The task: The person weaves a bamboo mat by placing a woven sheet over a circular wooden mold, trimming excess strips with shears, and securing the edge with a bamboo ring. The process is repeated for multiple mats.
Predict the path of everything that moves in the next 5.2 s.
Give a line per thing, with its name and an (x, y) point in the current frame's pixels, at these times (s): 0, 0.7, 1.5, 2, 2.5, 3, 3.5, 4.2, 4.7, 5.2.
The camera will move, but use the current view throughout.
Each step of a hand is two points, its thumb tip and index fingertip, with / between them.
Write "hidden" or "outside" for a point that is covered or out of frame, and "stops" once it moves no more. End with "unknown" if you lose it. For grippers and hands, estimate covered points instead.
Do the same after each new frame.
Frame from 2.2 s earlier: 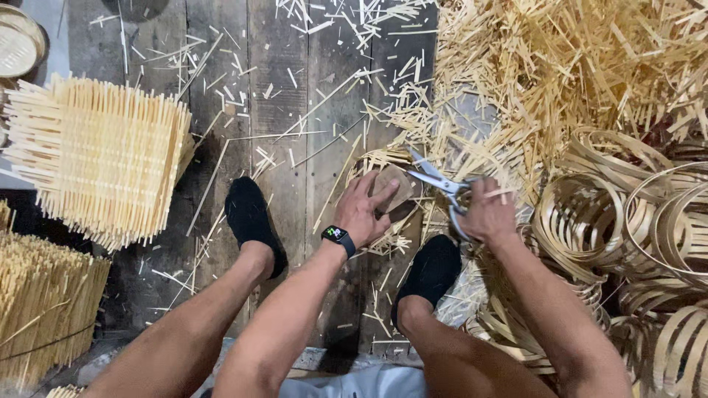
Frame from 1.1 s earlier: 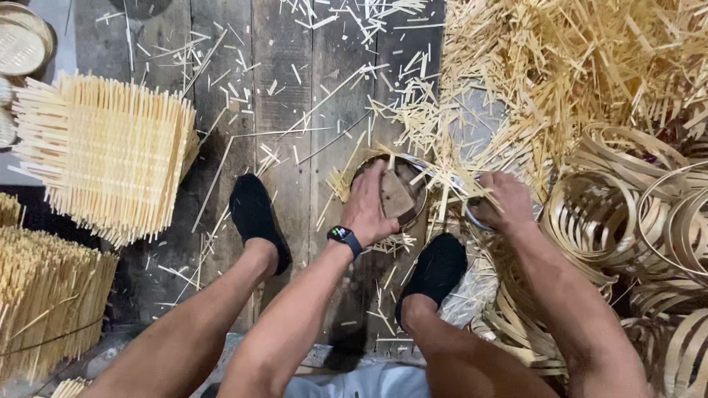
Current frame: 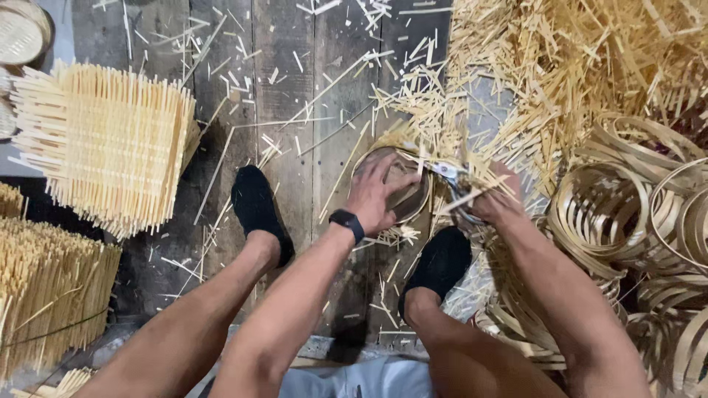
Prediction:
large metal shears: (449, 177) (447, 166) (514, 155) (504, 157) stops
round wooden mold: (393, 185) (396, 183) (400, 181) (404, 194) (407, 194) (408, 195) (399, 184) (421, 190) (438, 199) (436, 201)
round rimmed bamboo tray: (393, 185) (397, 183) (400, 181) (406, 194) (409, 194) (409, 198) (398, 190) (408, 183) (361, 173) outside
left hand: (392, 213)/(415, 170) (413, 215)/(420, 175) (398, 153)/(378, 127) (397, 157)/(395, 154) (404, 155)/(400, 150) (378, 186)/(374, 182) (381, 201)/(385, 199) (404, 173)/(403, 158) (328, 153)/(330, 156) (346, 127)/(352, 122)
right hand: (465, 187)/(485, 185) (479, 178)/(489, 171) (493, 173)/(512, 180) (467, 190)/(476, 178) (438, 173)/(441, 172) (442, 191)/(442, 193) (429, 203)/(429, 209) (411, 196)/(432, 174) (448, 211)/(451, 194) (448, 213)/(444, 198)

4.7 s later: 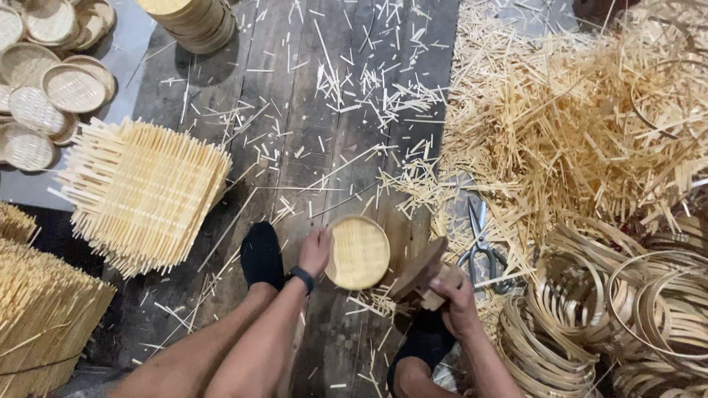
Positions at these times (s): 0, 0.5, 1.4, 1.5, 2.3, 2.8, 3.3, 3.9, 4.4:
round wooden mold: (426, 274) (424, 278) (381, 252) (381, 251) hidden hidden hidden hidden hidden
round rimmed bamboo tray: (356, 252) (269, 26) stops
woven bamboo sheet: (147, 195) (147, 195) (136, 192) (143, 192) (368, 247) (382, 249) (398, 246) (391, 258) (391, 258)
thin bamboo ring: hidden hidden hidden hidden hidden hidden hidden (699, 322) (573, 303)
left hand: (328, 233)/(327, 236) (347, 212)/(351, 208) (184, 214)/(159, 199) (196, 226)/(153, 198) (354, 291)/(374, 281) (345, 252)/(339, 243) (348, 248)/(341, 238) (324, 221)/(296, 199) (434, 253)/(438, 229)
right hand: (435, 284)/(437, 271) (435, 289)/(430, 276) (407, 271)/(401, 277) (408, 269)/(402, 278) (434, 259)/(416, 255) (417, 269)/(418, 257) (581, 275)/(603, 272) (662, 358)/(666, 358) (691, 338)/(674, 326)

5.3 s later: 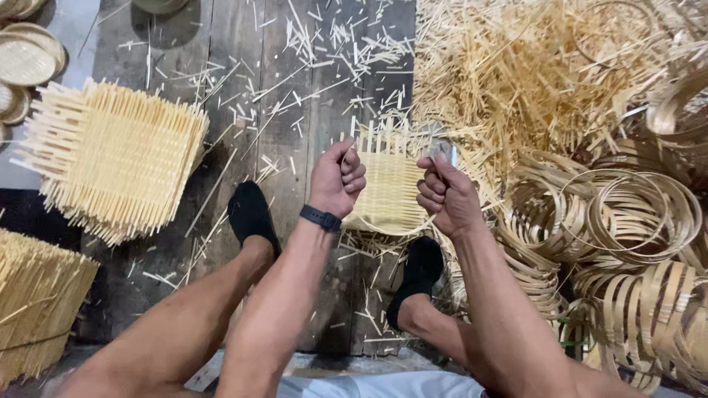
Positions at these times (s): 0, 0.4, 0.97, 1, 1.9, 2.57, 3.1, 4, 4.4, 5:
woven bamboo sheet: (387, 186) (387, 186) (387, 186) (387, 186) (387, 186) (369, 191) (382, 170) (372, 174) (370, 177) (387, 162)
thin bamboo ring: (389, 193) (374, 185) (365, 191) (366, 191) (367, 194) (367, 202) (373, 192) (370, 196) stops
left hand: (350, 138)/(345, 157) (335, 160)/(336, 164) (332, 186)/(327, 182) (332, 186)/(327, 182) (334, 191)/(326, 185) (333, 196)/(329, 199) (371, 156)/(369, 150) (370, 158)/(363, 166) (367, 157)/(362, 163) (379, 186)/(383, 174)
right hand: (443, 155)/(423, 166) (413, 182)/(416, 175) (401, 186)/(404, 180) (401, 185)/(404, 180) (401, 193)/(404, 189) (401, 197)/(406, 194) (352, 228)/(360, 183) (380, 164)/(377, 166) (381, 161)/(381, 179) (510, 178)/(519, 189)

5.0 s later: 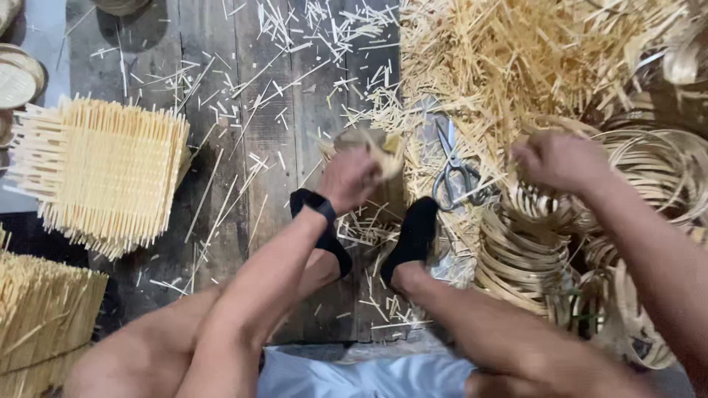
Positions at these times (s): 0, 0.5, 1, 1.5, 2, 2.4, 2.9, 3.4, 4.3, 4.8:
large metal shears: (452, 164) (443, 175) (443, 180) (428, 192) (425, 188) (430, 180) (415, 178) stops
round wooden mold: (363, 158) (358, 185) (363, 181) (367, 183) (369, 187) (367, 188) (369, 189) (366, 188) stops
woven bamboo sheet: (367, 155) (358, 183) (363, 182) (367, 182) (369, 187) (367, 188) (369, 189) (364, 185) stops
left hand: (372, 174)/(376, 162) (376, 198)/(337, 165) (372, 207)/(369, 156) (377, 205)/(358, 166) (379, 207)/(359, 164) (381, 206)/(334, 145) (380, 206)/(353, 159) (384, 199)/(353, 169) (381, 206)/(356, 167) (367, 213)/(366, 170)
right hand: (516, 155)/(528, 166) (437, 207)/(459, 194) (430, 210)/(435, 211) (415, 212)/(429, 223) (437, 196)/(450, 193) (446, 194)/(458, 194) (434, 190)/(441, 177) (422, 201)/(444, 185) (428, 193)/(440, 187) (418, 192)/(440, 183)

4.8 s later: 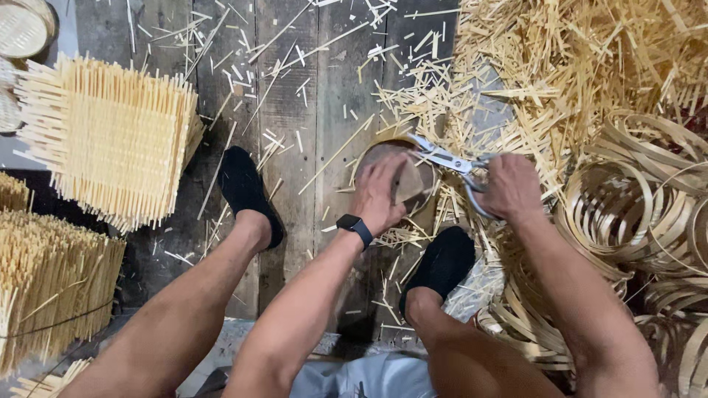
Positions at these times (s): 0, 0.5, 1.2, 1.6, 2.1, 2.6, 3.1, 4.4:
large metal shears: (461, 166) (454, 162) (473, 162) (473, 169) (523, 151) (526, 138) stops
round wooden mold: (398, 178) (396, 177) (398, 177) (403, 180) (404, 185) (414, 187) (406, 188) (431, 215)
woven bamboo sheet: (398, 178) (396, 177) (398, 177) (403, 180) (404, 185) (414, 187) (406, 189) (399, 191)
thin bamboo ring: (398, 178) (396, 177) (398, 177) (403, 180) (404, 185) (414, 187) (406, 189) (399, 191)
left hand: (399, 206)/(405, 157) (417, 207)/(419, 166) (414, 205)/(418, 161) (389, 215)/(424, 192) (397, 154)/(394, 145) (409, 142)/(403, 135) (374, 178)/(367, 176) (371, 149)/(377, 147)
right hand: (466, 181)/(496, 172) (477, 183)/(498, 172) (477, 184)/(503, 164) (487, 181)/(501, 173) (498, 190)/(544, 169) (448, 181)/(454, 181) (446, 194)/(446, 197) (435, 199)/(430, 182)

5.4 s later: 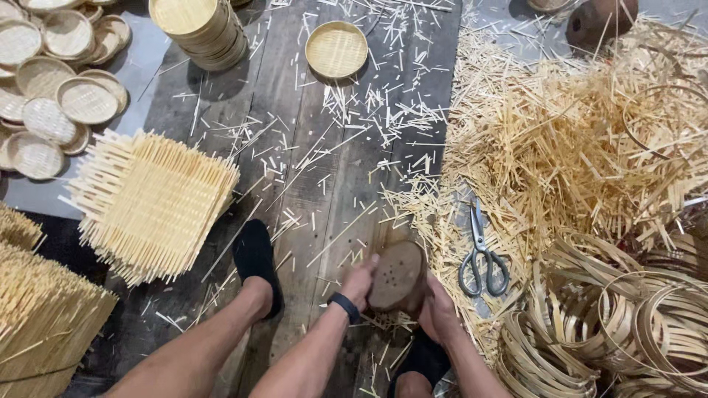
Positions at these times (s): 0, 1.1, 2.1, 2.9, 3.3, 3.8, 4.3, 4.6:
woven bamboo sheet: (153, 205) (173, 217) (356, 220) (383, 252) (380, 249) (378, 245) (380, 248) (378, 243)
left hand: (379, 257)/(379, 261) (282, 347)/(323, 306) (335, 264)/(352, 248) (327, 252)/(323, 250) (330, 238)/(329, 234) (361, 291)/(372, 259) (358, 292)/(369, 257) (363, 279)/(378, 254)
right hand: (431, 274)/(410, 263) (419, 286)/(410, 288) (448, 275)/(424, 275) (432, 270)/(436, 257) (438, 255)/(422, 255) (434, 252)/(423, 252) (454, 254)/(422, 250) (460, 255)/(423, 252)

